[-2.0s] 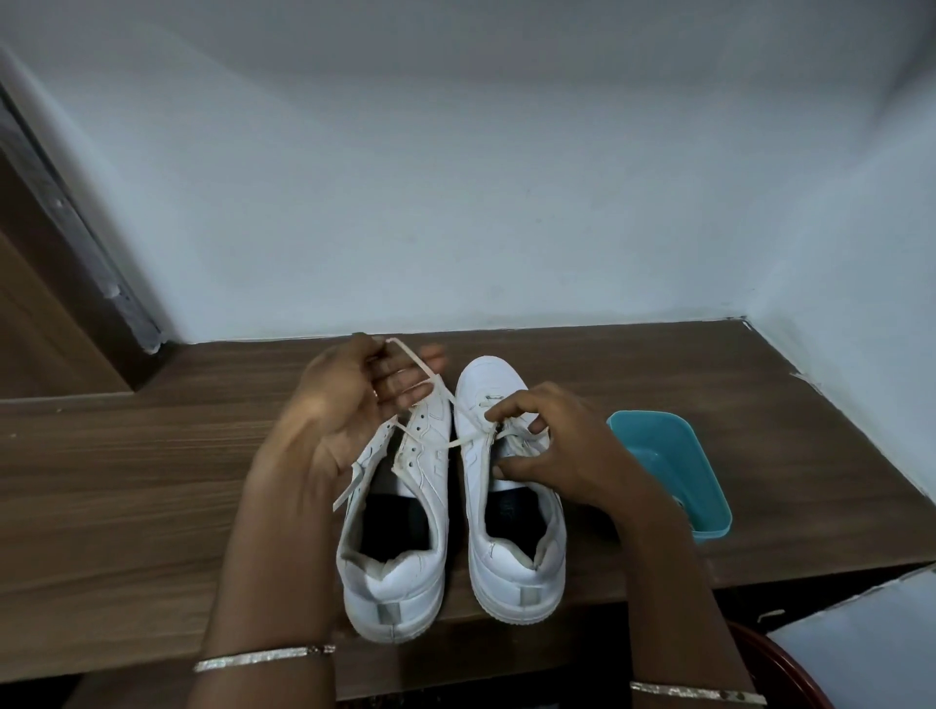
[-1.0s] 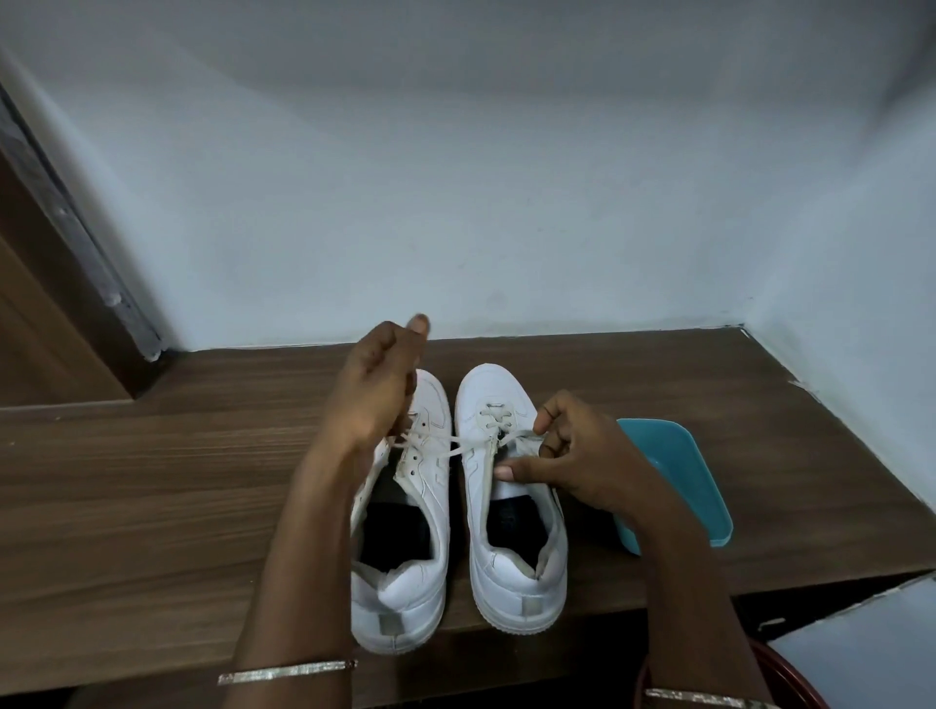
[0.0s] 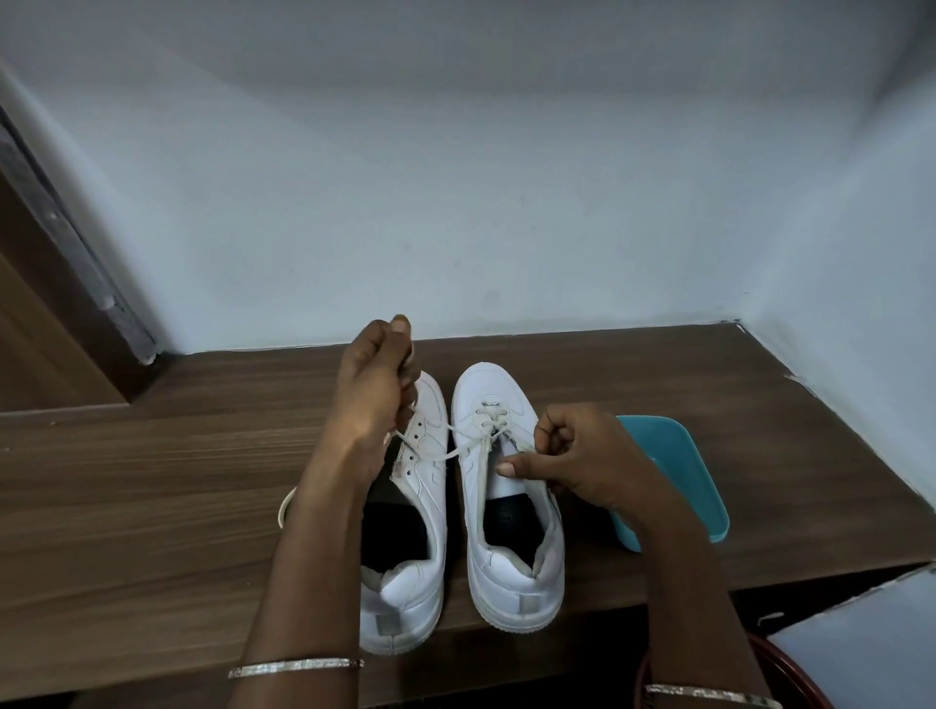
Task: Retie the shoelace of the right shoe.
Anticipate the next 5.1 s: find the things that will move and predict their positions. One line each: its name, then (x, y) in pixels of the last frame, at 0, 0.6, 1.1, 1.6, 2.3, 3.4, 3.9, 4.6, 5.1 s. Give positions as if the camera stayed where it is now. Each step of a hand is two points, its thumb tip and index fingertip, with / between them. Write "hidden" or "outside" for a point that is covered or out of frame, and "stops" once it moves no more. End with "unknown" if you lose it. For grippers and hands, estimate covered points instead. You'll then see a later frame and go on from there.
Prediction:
white shoelace: (480, 434) (490, 426) (489, 424) (487, 425) (488, 427) (387, 443) (430, 364) (445, 378) (447, 434)
left hand: (406, 323)/(403, 361) (488, 441)/(488, 437) (473, 443)/(473, 445) (470, 442)/(475, 448) (474, 449)/(474, 452) (358, 452)/(354, 431) (357, 374)/(355, 403) (351, 355)/(347, 352) (372, 363)/(368, 355)
right hand: (499, 468)/(543, 455) (492, 452)/(516, 427) (506, 440)/(497, 430) (490, 445)/(488, 430) (477, 456)/(491, 439) (406, 436)/(403, 431) (467, 379)/(474, 375) (498, 386)/(483, 376) (451, 422)/(443, 467)

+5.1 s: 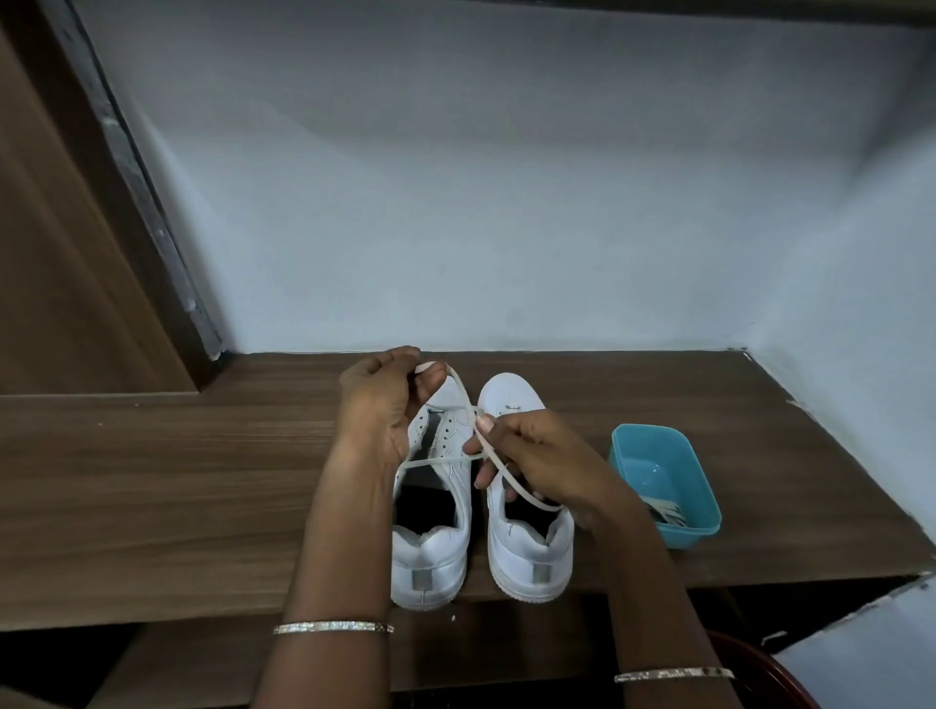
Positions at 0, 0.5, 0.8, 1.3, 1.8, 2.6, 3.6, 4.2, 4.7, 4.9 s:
white shoelace: (477, 424) (510, 440) (520, 456) (421, 463) (516, 430) (520, 423) (529, 430) (536, 433) (519, 431) (520, 431)
left hand: (417, 362)/(415, 355) (400, 417)/(398, 411) (419, 397)/(382, 383) (549, 412)/(549, 445) (502, 410)/(502, 410) (527, 433)/(525, 434) (531, 432)/(531, 433) (550, 457)/(500, 377) (547, 457)/(502, 384) (551, 460)/(500, 387)
right hand: (482, 412)/(472, 452) (610, 457)/(593, 450) (576, 427)/(583, 423) (552, 432)/(558, 426) (531, 460)/(535, 432) (554, 442)/(544, 450) (546, 440)/(535, 439) (655, 408)/(651, 416) (545, 438)/(539, 438) (553, 444)/(555, 458)

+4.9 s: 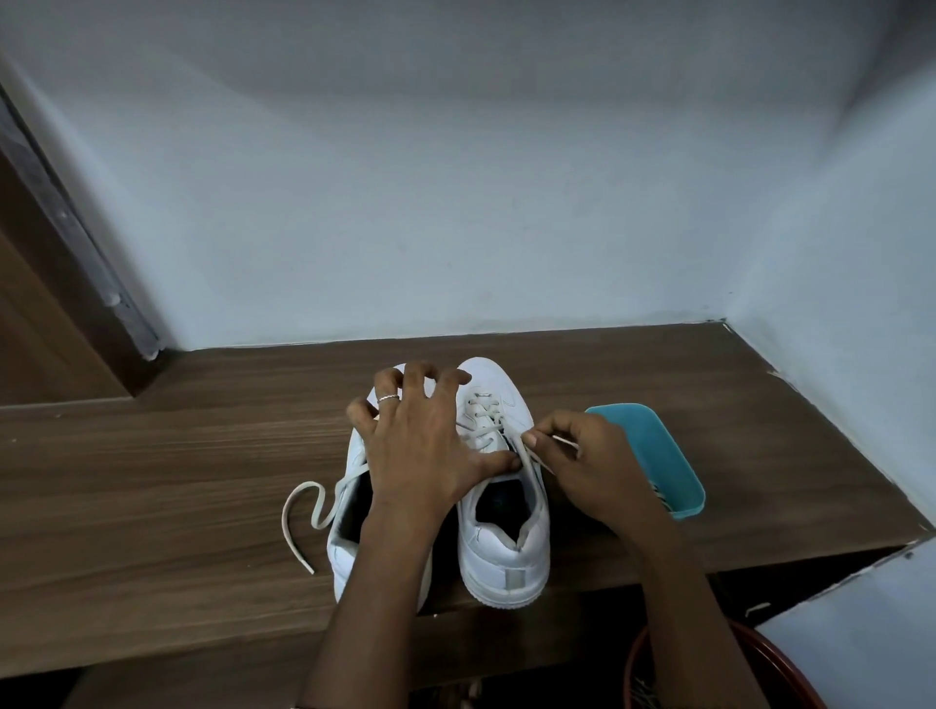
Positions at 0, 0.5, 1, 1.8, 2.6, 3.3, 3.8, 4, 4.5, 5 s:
white shoelace: (491, 422) (510, 422) (489, 422) (505, 424) (488, 419) (490, 419) (487, 420) stops
left hand: (525, 453)/(466, 376) (524, 449)/(462, 379) (520, 443)/(462, 379) (520, 444)/(469, 425) (443, 410)/(452, 432) (473, 438)/(482, 441) (481, 438)/(474, 447) (465, 441)/(472, 444) (453, 448)/(461, 448) (452, 451)/(464, 448)
right hand: (527, 435)/(530, 450) (669, 381)/(660, 402) (523, 428)/(524, 438) (589, 375)/(588, 388) (513, 429)/(521, 441) (555, 415)/(528, 372) (502, 415)/(515, 420) (501, 425)/(495, 418) (492, 437)/(491, 433) (478, 442)/(476, 436)

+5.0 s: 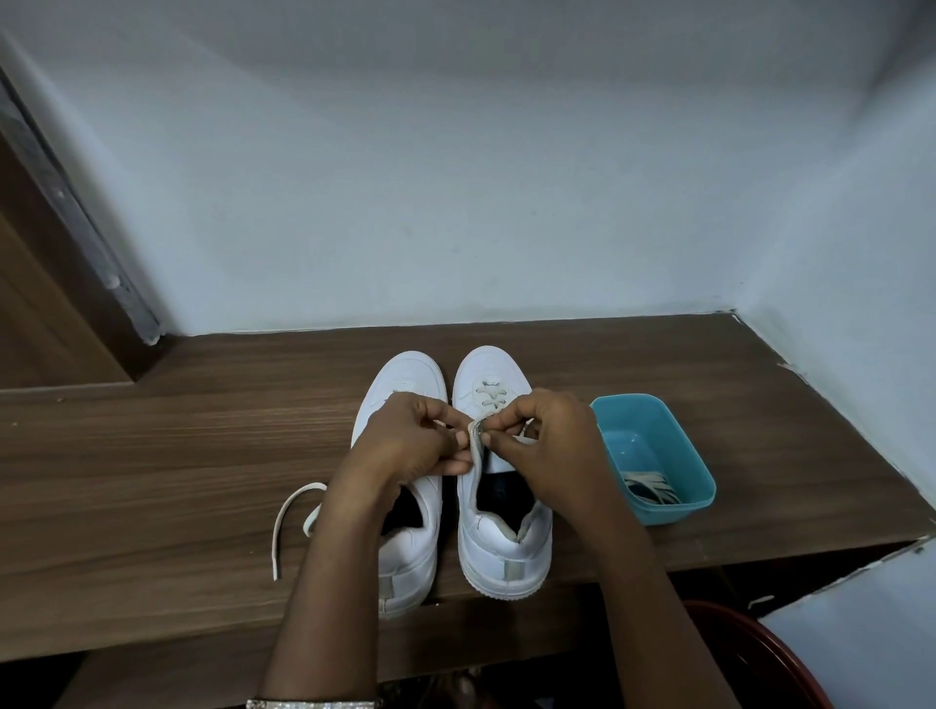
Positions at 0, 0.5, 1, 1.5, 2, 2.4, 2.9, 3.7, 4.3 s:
white shoelace: (488, 408) (479, 421) (483, 417) (472, 423) (481, 420) (471, 420) (488, 411) stops
left hand: (458, 440)/(470, 436) (411, 375)/(425, 382) (453, 419)/(428, 426) (387, 316)/(388, 360) (451, 380)/(451, 396) (378, 320)/(381, 351) (477, 433)/(470, 427) (472, 435)/(468, 434) (470, 424)/(468, 427)
right hand: (484, 431)/(483, 424) (487, 439)/(504, 406) (489, 438)/(518, 379) (486, 442)/(521, 378) (487, 440)/(526, 377) (486, 439)/(523, 379) (490, 434)/(505, 419) (513, 414)/(504, 417) (520, 417)/(514, 408)

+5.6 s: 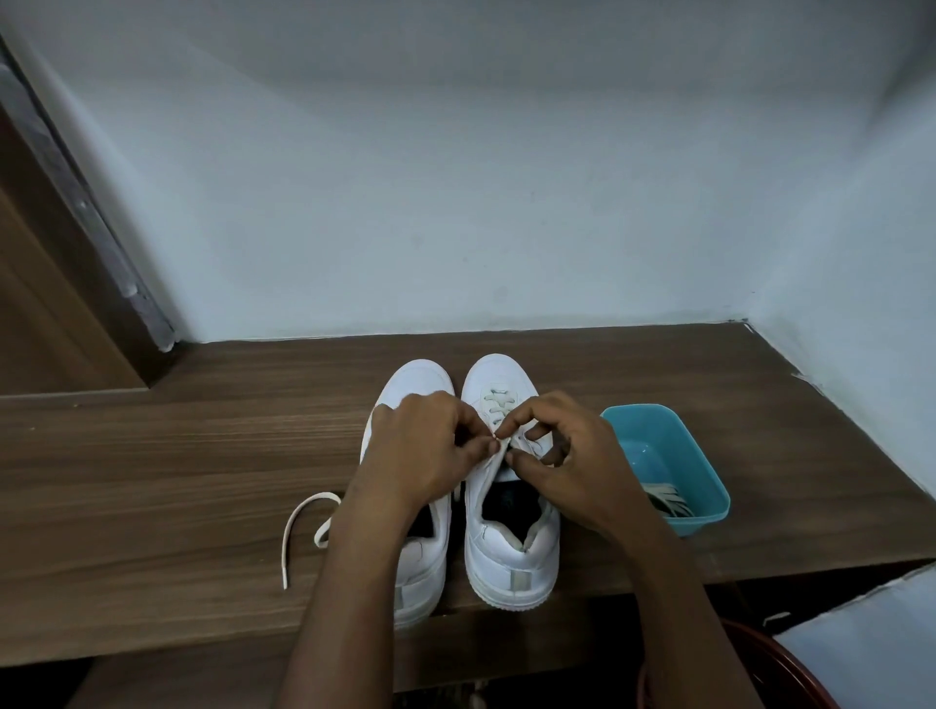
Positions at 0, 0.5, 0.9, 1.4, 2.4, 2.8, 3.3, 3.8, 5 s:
white shoelace: (497, 418) (482, 435) (493, 422) (488, 424) (479, 411) (484, 408) (491, 409) (503, 427) (509, 419)
left hand: (495, 430)/(487, 434) (459, 383)/(465, 403) (490, 439)/(472, 442) (484, 407)/(466, 426) (387, 366)/(401, 365) (375, 387)/(384, 381) (533, 385)/(543, 368) (507, 394)/(517, 391) (511, 441)/(511, 440)
right hand: (511, 453)/(501, 433) (515, 451)/(505, 435) (512, 450)/(506, 434) (510, 449)/(506, 432) (553, 364)/(533, 376) (649, 361)/(612, 387) (510, 416)/(500, 394) (520, 415)/(521, 393) (519, 441)/(529, 438)

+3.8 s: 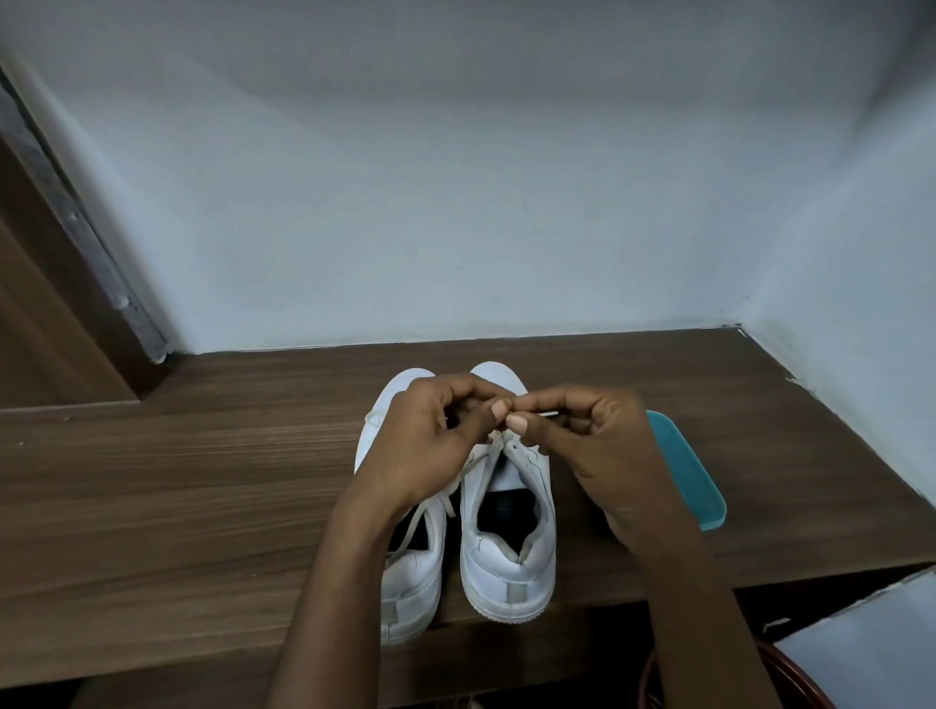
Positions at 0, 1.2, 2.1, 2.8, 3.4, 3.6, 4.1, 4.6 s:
white shoelace: (497, 437) (503, 428) (505, 426) (517, 437) (507, 431) (523, 435) (509, 432) (507, 431)
left hand: (500, 404)/(511, 401) (506, 451)/(505, 450) (523, 457)/(504, 446) (523, 459)/(496, 400) (524, 458)/(482, 401) (525, 461)/(480, 399) (521, 455)/(479, 441) (522, 457)/(481, 464)
right hand: (513, 425)/(515, 403) (514, 451)/(524, 447) (533, 443)/(522, 445) (665, 387)/(659, 396) (530, 442)/(539, 452) (637, 381)/(626, 393) (558, 425)/(558, 406) (579, 414)/(567, 422)

